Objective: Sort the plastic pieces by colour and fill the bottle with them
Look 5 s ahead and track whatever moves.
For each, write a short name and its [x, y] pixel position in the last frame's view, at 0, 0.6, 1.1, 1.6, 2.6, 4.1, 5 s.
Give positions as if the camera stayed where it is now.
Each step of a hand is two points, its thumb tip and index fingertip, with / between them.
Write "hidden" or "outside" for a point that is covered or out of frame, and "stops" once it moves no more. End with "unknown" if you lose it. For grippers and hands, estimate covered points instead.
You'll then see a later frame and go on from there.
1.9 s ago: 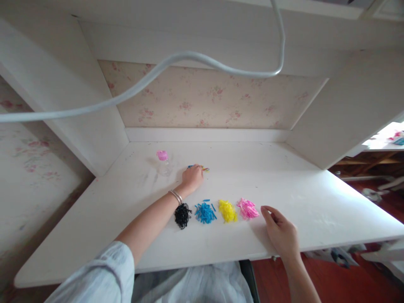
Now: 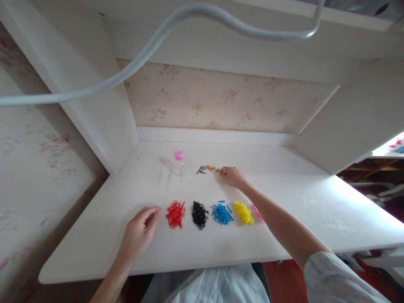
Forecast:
yellow plastic band: [218, 171] [236, 190] hidden hidden hidden hidden hidden
left hand: [159, 213]/[161, 211] [161, 214]/[163, 212] [162, 214]/[163, 212] [163, 212]/[163, 210] [201, 175]/[198, 176] [159, 212]/[161, 210] [155, 214]/[158, 211]
right hand: [222, 173]/[221, 173] [242, 190]/[238, 193] [250, 204]/[246, 210] [276, 206]/[272, 205] [276, 214]/[272, 212] [246, 192]/[242, 194] [208, 172]/[206, 173]

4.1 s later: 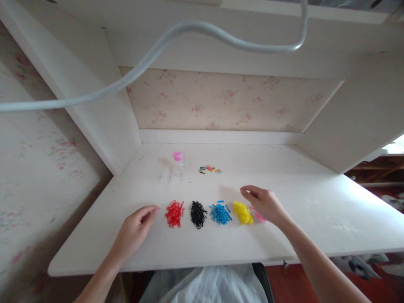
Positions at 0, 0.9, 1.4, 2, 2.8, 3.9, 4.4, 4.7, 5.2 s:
black plastic band: [203, 173] [203, 171] [210, 177] [214, 178] hidden hidden hidden hidden hidden
left hand: [157, 211]/[159, 209] [153, 213]/[157, 210] [155, 213]/[158, 211] [156, 214]/[159, 212] [157, 215]/[160, 212] [212, 186]/[211, 186] [212, 182]/[211, 183] [204, 185]/[204, 189] [196, 200]/[195, 205]
right hand: [244, 191]/[241, 193] [207, 172]/[206, 173] [212, 176]/[214, 180] [216, 175]/[219, 177] [208, 210]/[208, 215] [267, 219]/[264, 219] [266, 220]/[262, 220] stops

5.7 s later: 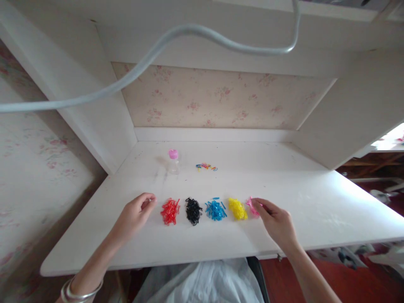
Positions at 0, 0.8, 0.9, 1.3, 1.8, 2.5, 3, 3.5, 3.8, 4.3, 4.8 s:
yellow plastic band: [199, 168] [206, 174] [207, 175] [210, 179] [234, 196] hidden hidden hidden hidden hidden hidden
yellow plastic band: hidden hidden hidden hidden hidden hidden hidden hidden hidden [220, 181] [234, 198]
left hand: [156, 201]/[155, 202] [144, 210]/[140, 217] [145, 210]/[140, 217] [147, 211]/[142, 217] [151, 212]/[146, 217] [178, 202]/[173, 208] [202, 173]/[201, 173] [203, 167]/[199, 167] [200, 166]/[199, 167] [216, 181]/[218, 182] [234, 198]/[231, 201]
right hand: [254, 203]/[250, 202] [199, 170]/[199, 172] [199, 170]/[200, 172] [215, 178]/[213, 181] [239, 194]/[236, 200] [266, 198]/[261, 198] [271, 211]/[268, 211] stops

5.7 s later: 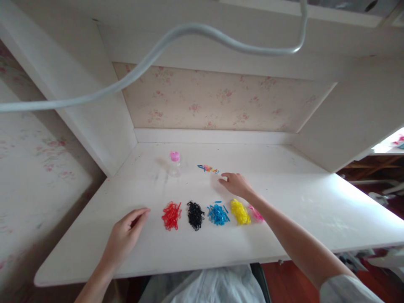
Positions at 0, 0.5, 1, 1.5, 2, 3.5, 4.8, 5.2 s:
blue plastic band: [217, 172] [218, 173] [219, 197] [221, 202] hidden hidden hidden hidden
left hand: [148, 214]/[150, 212] [152, 216]/[155, 214] [154, 216]/[158, 214] [155, 216]/[158, 214] [156, 216]/[158, 214] [204, 170]/[203, 171] [173, 206]/[176, 210] [150, 218]/[151, 222]
right hand: [222, 180]/[222, 177] [220, 172]/[220, 173] [224, 194]/[221, 198] [228, 200]/[226, 203] [227, 202]/[228, 209] [275, 207]/[270, 207] unknown

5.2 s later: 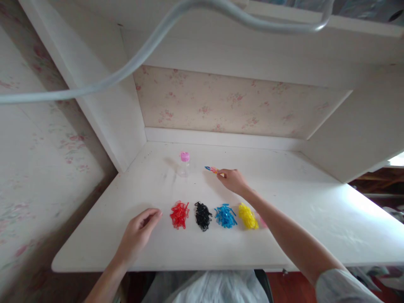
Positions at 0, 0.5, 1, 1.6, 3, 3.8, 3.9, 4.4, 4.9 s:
blue plastic band: [207, 167] [207, 166] [217, 171] [224, 176] hidden hidden hidden hidden hidden
black plastic band: [208, 169] [207, 167] [215, 173] [223, 177] stops
blue plastic band: hidden hidden [208, 166] [208, 166] [208, 166] [210, 166] [208, 166] [225, 195] hidden
left hand: [161, 215]/[161, 220] [161, 216]/[164, 219] [163, 216]/[165, 217] [165, 216]/[166, 214] [186, 210]/[187, 213] [210, 169]/[208, 165] [210, 169]/[207, 165] [222, 192]/[221, 195] [221, 197]/[219, 203]
right hand: [220, 175]/[218, 176] [210, 167]/[210, 169] [220, 171]/[219, 174] [228, 177]/[226, 181] [256, 202]/[250, 202] [284, 213]/[278, 210] stops

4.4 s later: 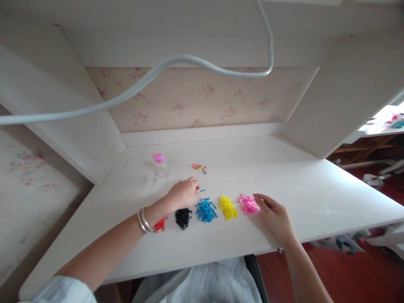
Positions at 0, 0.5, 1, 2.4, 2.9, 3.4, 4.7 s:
red plastic band: hidden hidden [196, 168] [196, 168] [196, 168] [197, 169] [209, 178]
left hand: [198, 189]/[198, 191] [197, 194]/[196, 200] [141, 213]/[140, 215] [134, 218]/[138, 219] [147, 209]/[150, 214] [196, 173]/[198, 172] [210, 179]/[210, 181]
right hand: [256, 200]/[253, 197] [256, 200]/[253, 197] [233, 188]/[231, 188] [183, 197]/[186, 203] [237, 181]/[236, 183] [266, 189]/[264, 188] [263, 190]/[261, 190]

